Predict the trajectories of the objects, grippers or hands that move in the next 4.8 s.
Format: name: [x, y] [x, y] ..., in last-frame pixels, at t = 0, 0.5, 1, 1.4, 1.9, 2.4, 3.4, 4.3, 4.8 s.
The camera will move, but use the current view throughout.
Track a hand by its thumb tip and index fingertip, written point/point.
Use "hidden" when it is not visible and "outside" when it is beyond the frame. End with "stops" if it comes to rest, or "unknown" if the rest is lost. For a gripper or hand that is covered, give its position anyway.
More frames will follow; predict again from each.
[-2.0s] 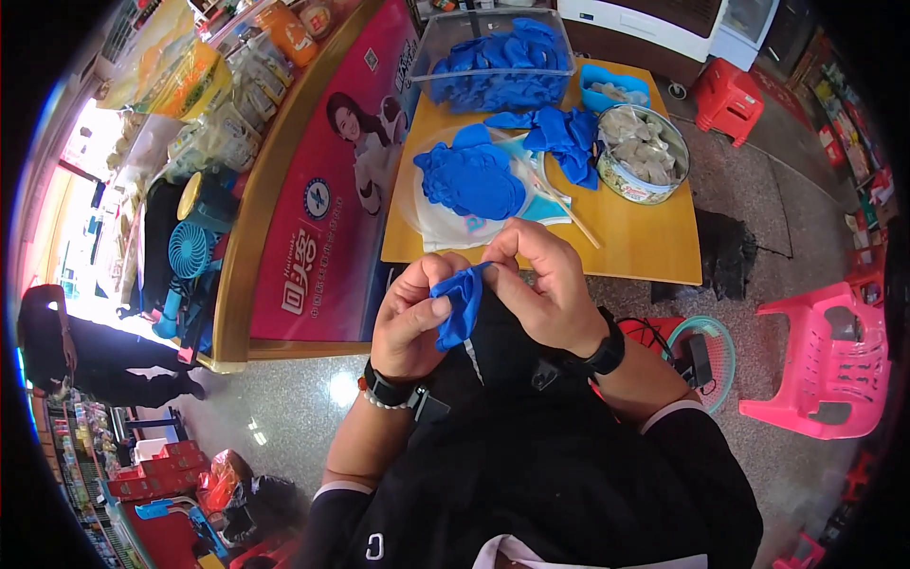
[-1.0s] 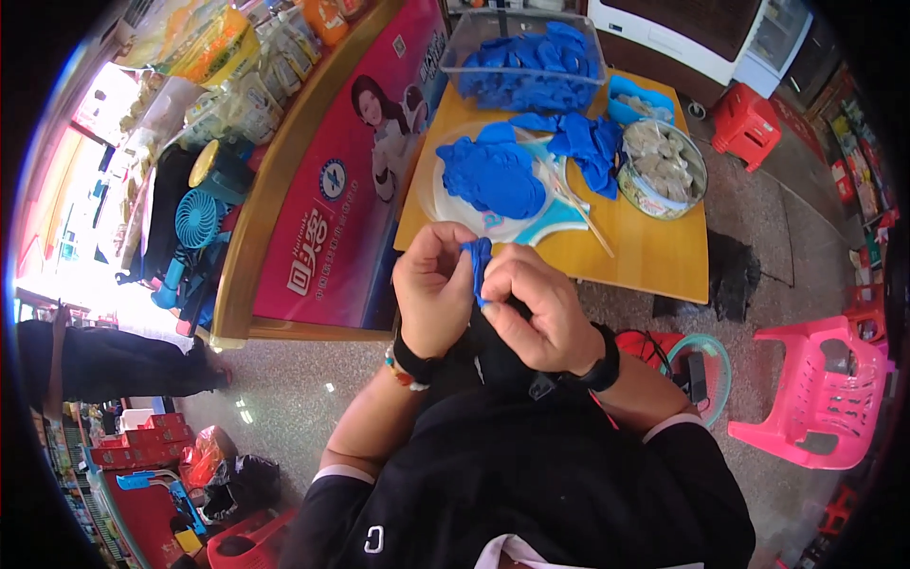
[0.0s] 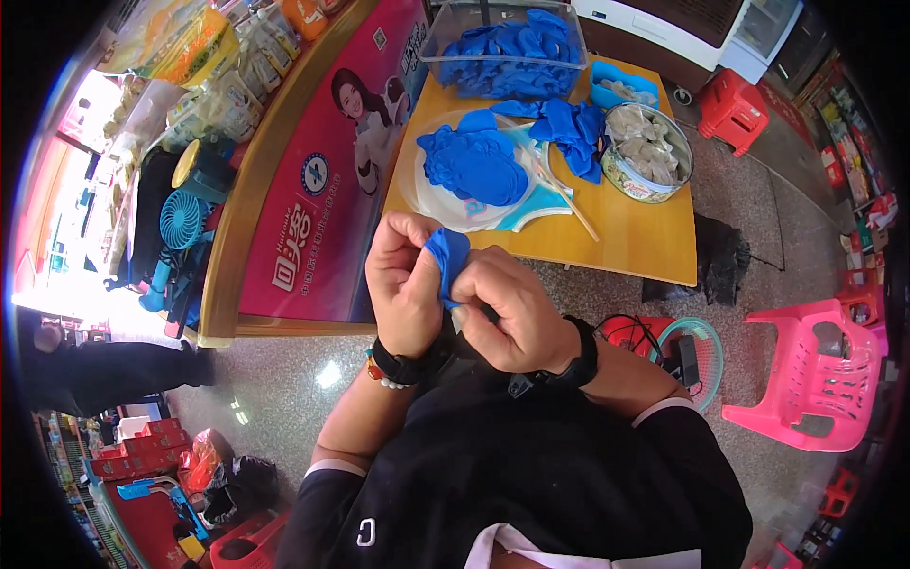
small blue fabric piece: [449, 260] [457, 234] [450, 273] [458, 261] [445, 253] [451, 234] [444, 254] [429, 251] [437, 268]
left hand: [441, 239]/[426, 240] [467, 256]/[455, 246] [435, 248]/[427, 241] [439, 248]/[420, 229] [451, 244]/[425, 253] [459, 235]/[445, 213] [443, 235]/[429, 230] [429, 227]/[420, 220] [438, 242]/[408, 233]
right hand: [465, 307]/[468, 303] [499, 261]/[502, 260] [472, 276]/[487, 266] [480, 224]/[475, 228] [453, 268]/[478, 256] [463, 256]/[470, 257] [462, 293]/[480, 294] [463, 278]/[474, 271] [461, 272]/[470, 270]

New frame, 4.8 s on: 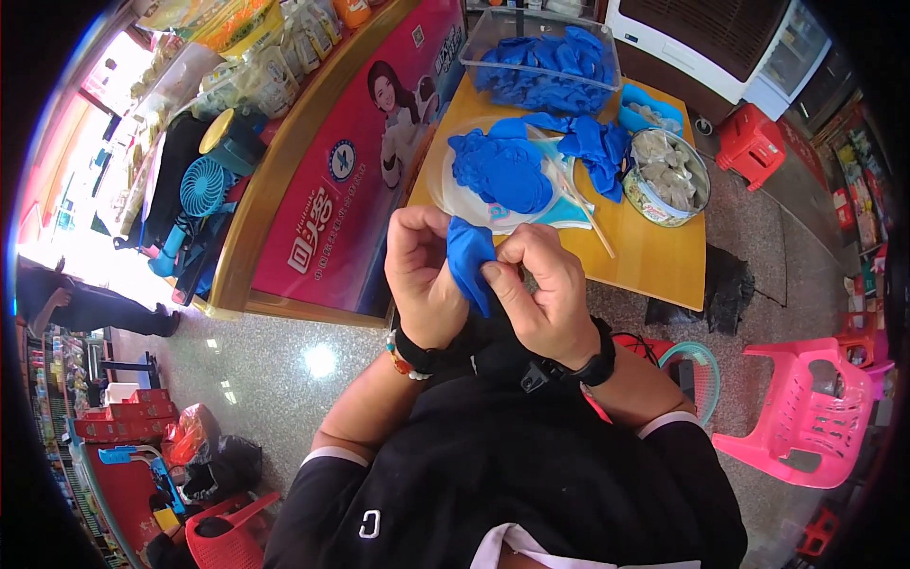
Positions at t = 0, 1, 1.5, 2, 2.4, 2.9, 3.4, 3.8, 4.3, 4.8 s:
small blue fabric piece: [471, 260] [488, 263] [506, 254] [511, 269] [483, 270] [462, 249] [173, 305] [215, 278] [345, 216] [361, 216]
thin wooden stick: [590, 216] [590, 216] [590, 216] [590, 216] [590, 216] [590, 216] [590, 216] [586, 197] [419, 289] [444, 270]
left hand: [475, 235]/[447, 223] [493, 238]/[481, 215] [504, 230]/[487, 222] [510, 233]/[488, 236] [489, 241]/[482, 226] [462, 229]/[432, 212] [140, 304]/[140, 288] [185, 274]/[195, 241] [338, 204]/[324, 176] [362, 207]/[327, 172]
right hand: [493, 267]/[502, 266] [507, 235]/[510, 238] [521, 241]/[516, 254] [523, 260]/[517, 266] [498, 274]/[502, 277] [492, 265]/[503, 268] [602, 208]/[609, 201] [614, 227]/[620, 229] [517, 307]/[499, 292] [515, 298]/[499, 280]

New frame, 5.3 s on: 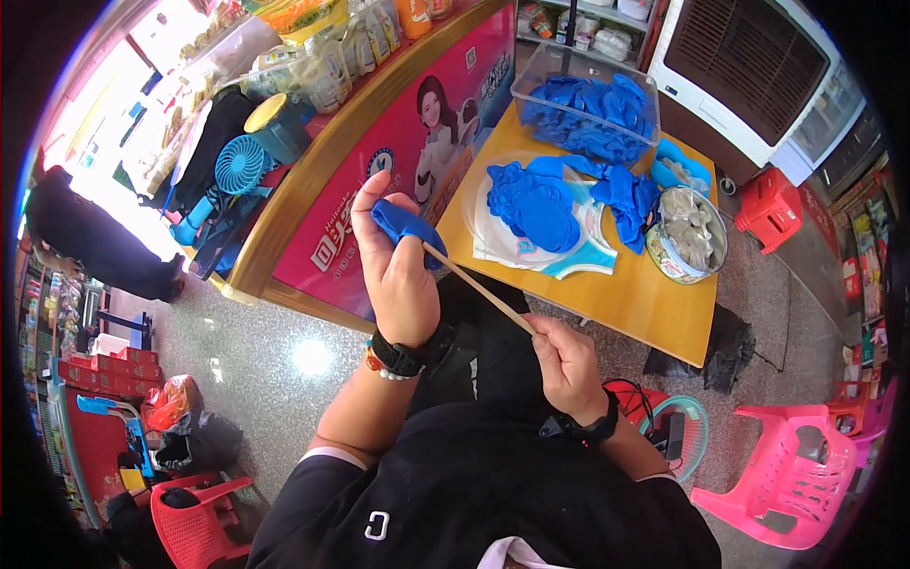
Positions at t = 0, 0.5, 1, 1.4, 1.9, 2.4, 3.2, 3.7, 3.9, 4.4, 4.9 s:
small blue fabric piece: [408, 230] [452, 255] [457, 264] [472, 265] [501, 287] [499, 284] [487, 286] [473, 295] [482, 282] [499, 267] [498, 279]
thin wooden stick: [476, 286] [490, 289] [497, 283] [505, 289] [516, 297] [527, 305] [519, 296] [507, 304] [510, 306] [525, 297] [531, 298]
left hand: [417, 238]/[384, 176] [417, 231]/[436, 197] [434, 238]/[442, 238] [441, 236]/[455, 211] [476, 258]/[492, 268] [481, 258]/[494, 261] [472, 251]/[485, 241] [470, 258]/[478, 254] [511, 285]/[514, 277] [490, 267]/[479, 274] [482, 257]/[486, 257]
right hand: [539, 334]/[528, 318] [536, 328]/[526, 313] [526, 318]/[514, 317] [524, 315]/[515, 324] [526, 320]/[514, 329] [532, 321]/[521, 328] [532, 320]/[521, 331] [534, 326]/[529, 334] [533, 330]/[527, 338] [539, 323]/[531, 326] [545, 317]/[540, 319]

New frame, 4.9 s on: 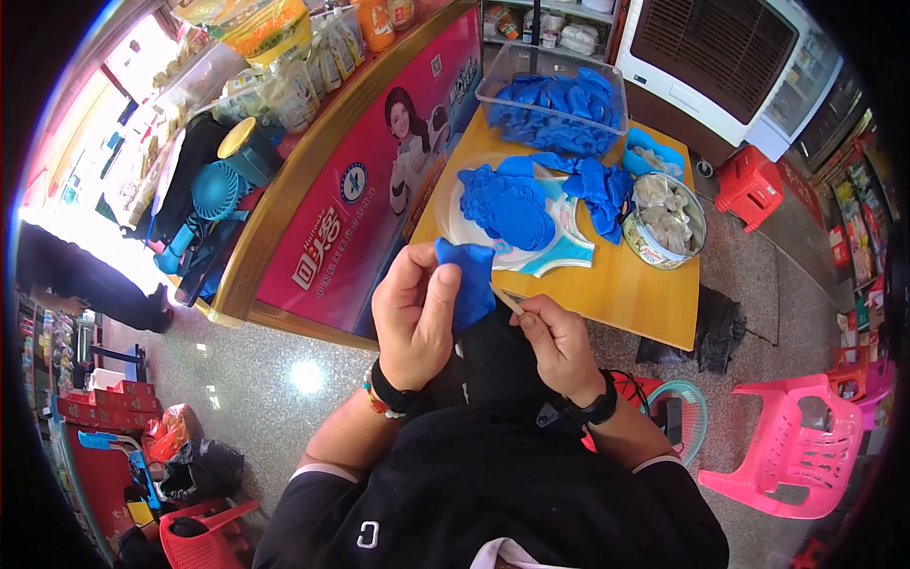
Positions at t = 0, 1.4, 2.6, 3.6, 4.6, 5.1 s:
small blue fabric piece: [469, 280] [463, 288] [445, 285] [457, 282] [443, 273] [436, 269]
thin wooden stick: [500, 296] [490, 302] [481, 295] [487, 296] [479, 297] [464, 295]
left hand: [451, 260]/[456, 260] [467, 274]/[470, 266] [419, 249]/[440, 241] [448, 261]/[459, 258] [415, 263]/[424, 256] [411, 260]/[419, 257]
right hand: [524, 315]/[520, 317] [513, 319]/[508, 332] [507, 316]/[501, 327] [500, 310]/[496, 324] [500, 322]/[497, 340] [492, 320]/[485, 330]

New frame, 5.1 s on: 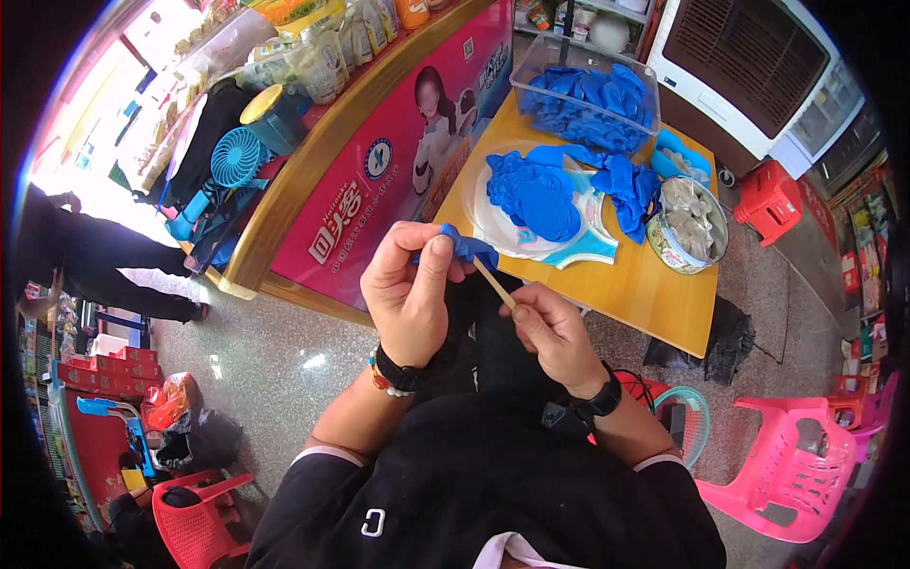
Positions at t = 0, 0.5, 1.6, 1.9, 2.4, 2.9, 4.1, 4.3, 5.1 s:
small blue fabric piece: [468, 249] [487, 248] [487, 248] [464, 245] [489, 251] [477, 252] [489, 268] [485, 263] [488, 275]
thin wooden stick: [489, 279] [501, 276] [504, 277] [496, 274] [526, 269] [512, 276] [529, 288] [520, 284] [519, 294]
left hand: [443, 237]/[451, 235] [456, 239]/[463, 230] [461, 236]/[475, 226] [445, 235]/[443, 218] [519, 313]/[521, 306] [471, 241]/[471, 215] [446, 238]/[460, 250] [451, 232]/[465, 220] [464, 234]/[487, 230]
right hand: [516, 306]/[508, 316] [529, 304]/[521, 305] [532, 303]/[521, 306] [536, 303]/[528, 303] [540, 287]/[536, 282] [536, 298]/[531, 292] [542, 302]/[527, 308] [536, 303]/[523, 306] [530, 309]/[518, 316]

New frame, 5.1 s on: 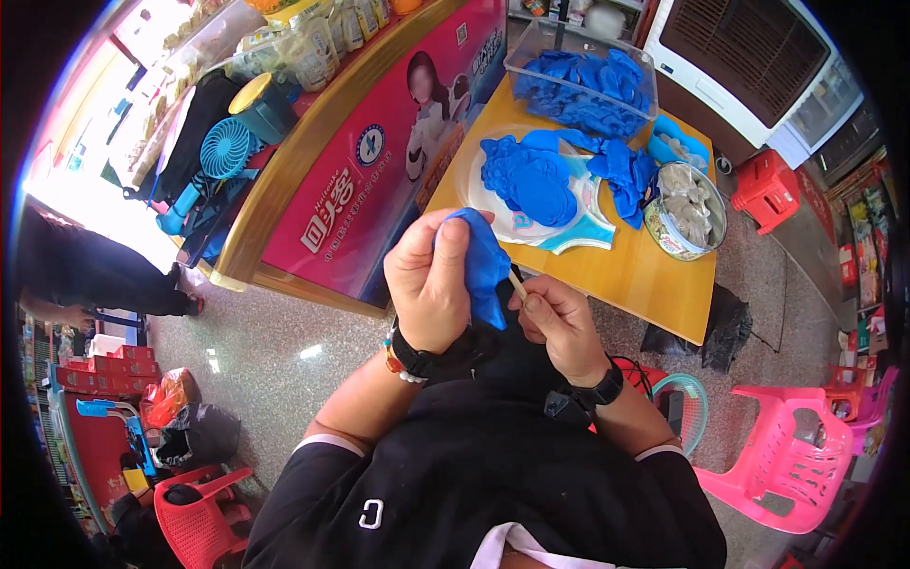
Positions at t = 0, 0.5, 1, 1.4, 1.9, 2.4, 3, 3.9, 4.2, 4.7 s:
small blue fabric piece: [482, 263] [465, 253] [471, 254] [458, 248] [453, 247] [480, 255] [476, 257] [474, 262] [460, 269] [458, 272]
thin wooden stick: [515, 282] [495, 272] [500, 271] [509, 267] [492, 283] [517, 271] [504, 278] [495, 289] [493, 278] [497, 286]
left hand: [456, 221]/[480, 217] [429, 214]/[462, 215] [439, 207]/[468, 204] [422, 188]/[462, 190] [413, 196]/[446, 187] [479, 226]/[483, 216] [443, 218]/[460, 216] [447, 228]/[456, 236] [443, 227]/[449, 227] [440, 226]/[450, 214]
right hand: [526, 297]/[513, 305] [514, 294]/[503, 303] [517, 289]/[505, 294] [530, 302]/[518, 304] [531, 309]/[523, 307] [531, 293]/[522, 295] [519, 295]/[507, 302] [507, 303]/[493, 313] [509, 300]/[499, 298] [512, 307]/[500, 302]

